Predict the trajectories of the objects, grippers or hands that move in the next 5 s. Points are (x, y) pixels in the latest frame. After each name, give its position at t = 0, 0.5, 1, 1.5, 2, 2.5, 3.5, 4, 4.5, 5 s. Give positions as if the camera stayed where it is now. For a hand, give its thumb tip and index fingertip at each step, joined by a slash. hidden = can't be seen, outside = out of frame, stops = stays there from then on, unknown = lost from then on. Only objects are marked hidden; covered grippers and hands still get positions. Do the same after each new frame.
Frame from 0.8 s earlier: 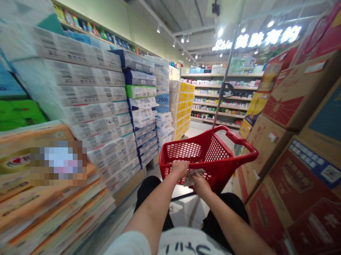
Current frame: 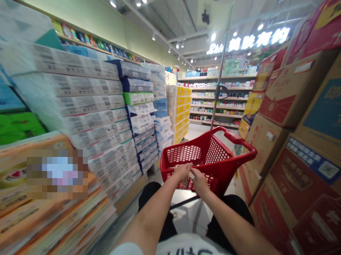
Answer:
red plastic shopping cart: (202, 161) (202, 161) (202, 160) (199, 158) (196, 158) (191, 158) (182, 163) (183, 161) stops
crumpled grayish cleaning rag: (189, 177) (194, 173) (196, 171) (190, 165) (185, 165) (175, 162) (167, 164) (171, 170) (184, 171) (192, 177)
left hand: (191, 165)/(192, 168) (196, 166)/(196, 159) (191, 169)/(193, 162) (184, 163)/(187, 161) (180, 162)/(182, 159) (171, 159)/(173, 155) (161, 161)/(163, 155) (178, 172)/(174, 165) (183, 173)/(183, 166) (190, 176)/(192, 169)
right hand: (194, 178)/(188, 167) (196, 173)/(191, 161) (198, 166)/(192, 160) (212, 159)/(213, 158) (218, 155)/(221, 156) (207, 157)/(211, 157) (190, 165)/(197, 167) (189, 162)/(194, 164) stops

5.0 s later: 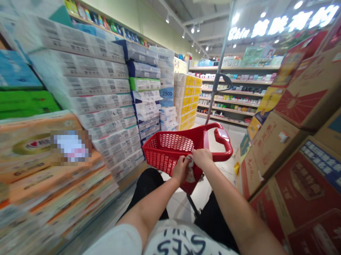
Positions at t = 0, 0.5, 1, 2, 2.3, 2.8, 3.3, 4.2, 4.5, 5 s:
crumpled grayish cleaning rag: (189, 169) (185, 173) (187, 173) (191, 175) (190, 173) (189, 170) (187, 170) (181, 175) (181, 173) (182, 170)
left hand: (187, 167)/(190, 161) (184, 169)/(188, 164) (188, 173)/(191, 169) (192, 172)/(195, 166) (189, 174)/(192, 170) (189, 169)/(191, 165) (184, 167)/(186, 161) (183, 171)/(183, 168) (181, 168)/(180, 165) unknown

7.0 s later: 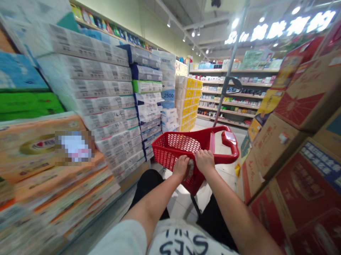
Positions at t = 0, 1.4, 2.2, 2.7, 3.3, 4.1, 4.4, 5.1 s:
left hand: (187, 164)/(189, 160) (184, 168)/(187, 166) (187, 166)/(190, 165) (186, 170)/(189, 167) (188, 170)/(191, 167) (186, 165)/(190, 163) (186, 166)/(189, 164) (185, 171)/(188, 166)

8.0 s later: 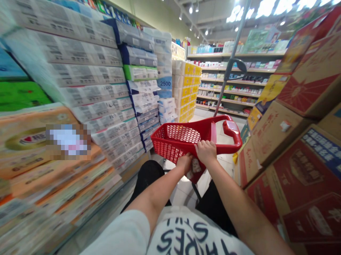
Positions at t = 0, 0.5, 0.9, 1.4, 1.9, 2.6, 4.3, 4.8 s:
crumpled grayish cleaning rag: (195, 166) (194, 166) (194, 164) (193, 166) (191, 164) (194, 166) (190, 159) (186, 160)
left hand: (192, 163)/(195, 159) (190, 162)/(193, 159) (190, 161)/(193, 157) (190, 162)/(193, 159) (188, 161)/(191, 158) (190, 161)/(193, 158) (186, 156)/(188, 154) (182, 155)/(184, 154)

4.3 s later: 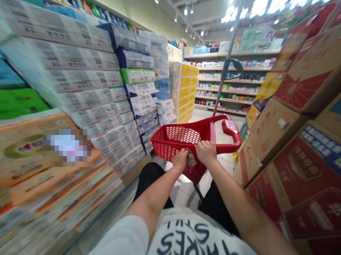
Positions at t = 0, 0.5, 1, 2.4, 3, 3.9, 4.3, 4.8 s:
red plastic shopping cart: (190, 145) (190, 145) (191, 144) (192, 147) (190, 147) (187, 144) (186, 141) (185, 141)
crumpled grayish cleaning rag: (191, 159) (186, 160) (183, 169) (195, 141) (212, 145) (200, 143) (196, 139) (190, 139)
left hand: (186, 156)/(188, 154) (183, 155)/(184, 154) (186, 155)/(184, 154) (198, 139)/(199, 136) (201, 144)/(200, 147) (192, 144)/(192, 145) (192, 141)/(190, 142) (186, 139)/(184, 143)
right hand: (196, 145)/(199, 147) (196, 145)/(199, 147) (196, 145)/(199, 147) (199, 150)/(198, 135) (215, 146)/(213, 142) (205, 145)/(202, 143) (201, 141)/(198, 140) (193, 142)/(189, 139)

